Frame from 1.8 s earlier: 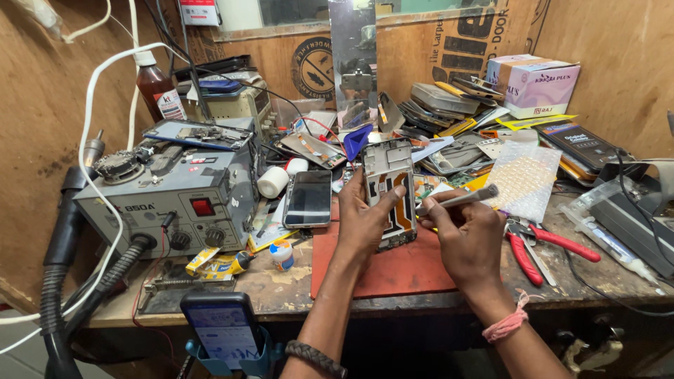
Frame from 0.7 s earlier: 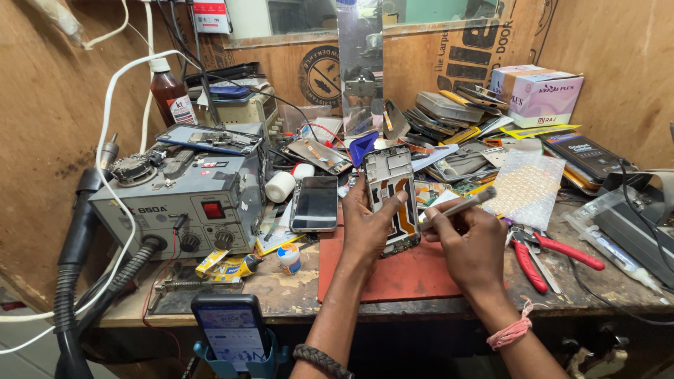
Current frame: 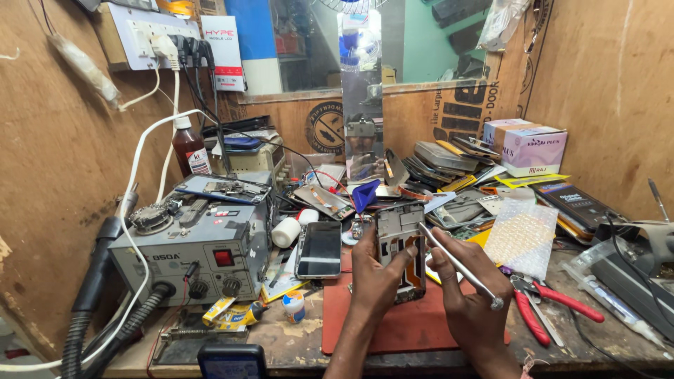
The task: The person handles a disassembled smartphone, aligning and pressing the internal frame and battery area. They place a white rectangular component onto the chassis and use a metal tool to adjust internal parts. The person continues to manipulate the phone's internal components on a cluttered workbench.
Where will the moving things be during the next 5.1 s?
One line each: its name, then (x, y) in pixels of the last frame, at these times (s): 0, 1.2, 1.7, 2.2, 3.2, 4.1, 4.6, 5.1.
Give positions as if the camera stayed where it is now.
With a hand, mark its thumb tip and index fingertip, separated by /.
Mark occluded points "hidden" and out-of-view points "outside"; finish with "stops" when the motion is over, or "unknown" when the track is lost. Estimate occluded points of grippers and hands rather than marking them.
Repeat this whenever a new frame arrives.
disassembled smartphone chassis: (401, 251) (402, 253) (398, 254) (399, 253) (391, 252) (454, 215) (403, 250) (403, 252)
slim metal hand tool: (461, 267) (446, 248) (444, 251) (444, 247) (473, 244) (492, 258) (456, 270) (459, 271)
left hand: (413, 249)/(406, 225) (412, 248)/(407, 229) (411, 248)/(406, 230) (412, 248)/(404, 229) (404, 240)/(384, 214) (306, 234)/(309, 224) (357, 229)/(361, 219) (363, 229)/(365, 218)
right hand: (435, 252)/(438, 229) (420, 240)/(418, 221) (420, 242)/(416, 225) (418, 239)/(416, 219) (449, 235)/(438, 238) (471, 241)/(461, 233) (435, 257)/(437, 245) (436, 259)/(436, 247)

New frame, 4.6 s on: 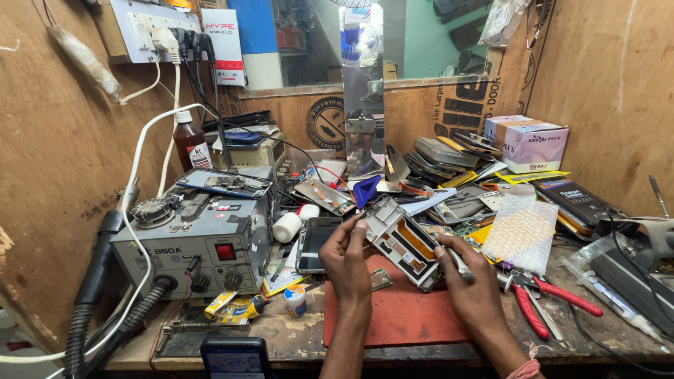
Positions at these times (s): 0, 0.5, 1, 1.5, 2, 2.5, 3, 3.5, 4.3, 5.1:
slim metal hand tool: (458, 263) (461, 264) (460, 263) (468, 244) (428, 245) (419, 237) (420, 226) (427, 221) (432, 227) (464, 228)
left hand: (359, 222)/(364, 213) (365, 222)/(367, 212) (378, 224)/(378, 218) (391, 238)/(383, 221) (393, 234)/(389, 215) (392, 233)/(386, 214) (393, 235)/(387, 213) (395, 236)/(389, 209) (397, 237)/(389, 211) (389, 237)/(385, 220)
right hand: (437, 250)/(439, 239) (438, 252)/(438, 241) (439, 251)/(437, 238) (443, 239)/(442, 216) (403, 245)/(402, 228) (398, 239)/(394, 225) (400, 224)/(398, 221) (406, 227)/(399, 221) (406, 227)/(402, 225) (443, 225)/(442, 210)

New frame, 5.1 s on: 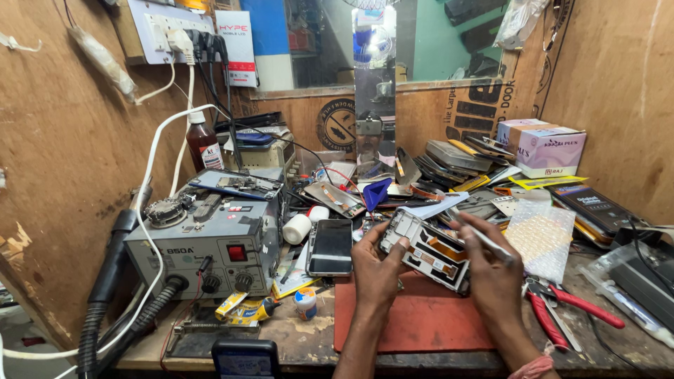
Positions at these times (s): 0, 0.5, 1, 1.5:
disassembled smartphone chassis: (427, 251) (427, 253) (419, 257) (409, 257)
slim metal hand tool: (481, 236) (476, 249) (479, 246) (476, 253)
left hand: (403, 243)/(399, 225) (394, 233)/(394, 227) (417, 244)/(387, 224) (397, 238)/(390, 226)
right hand: (460, 232)/(459, 217) (447, 250)/(454, 227) (452, 254)/(463, 229) (444, 258)/(453, 231)

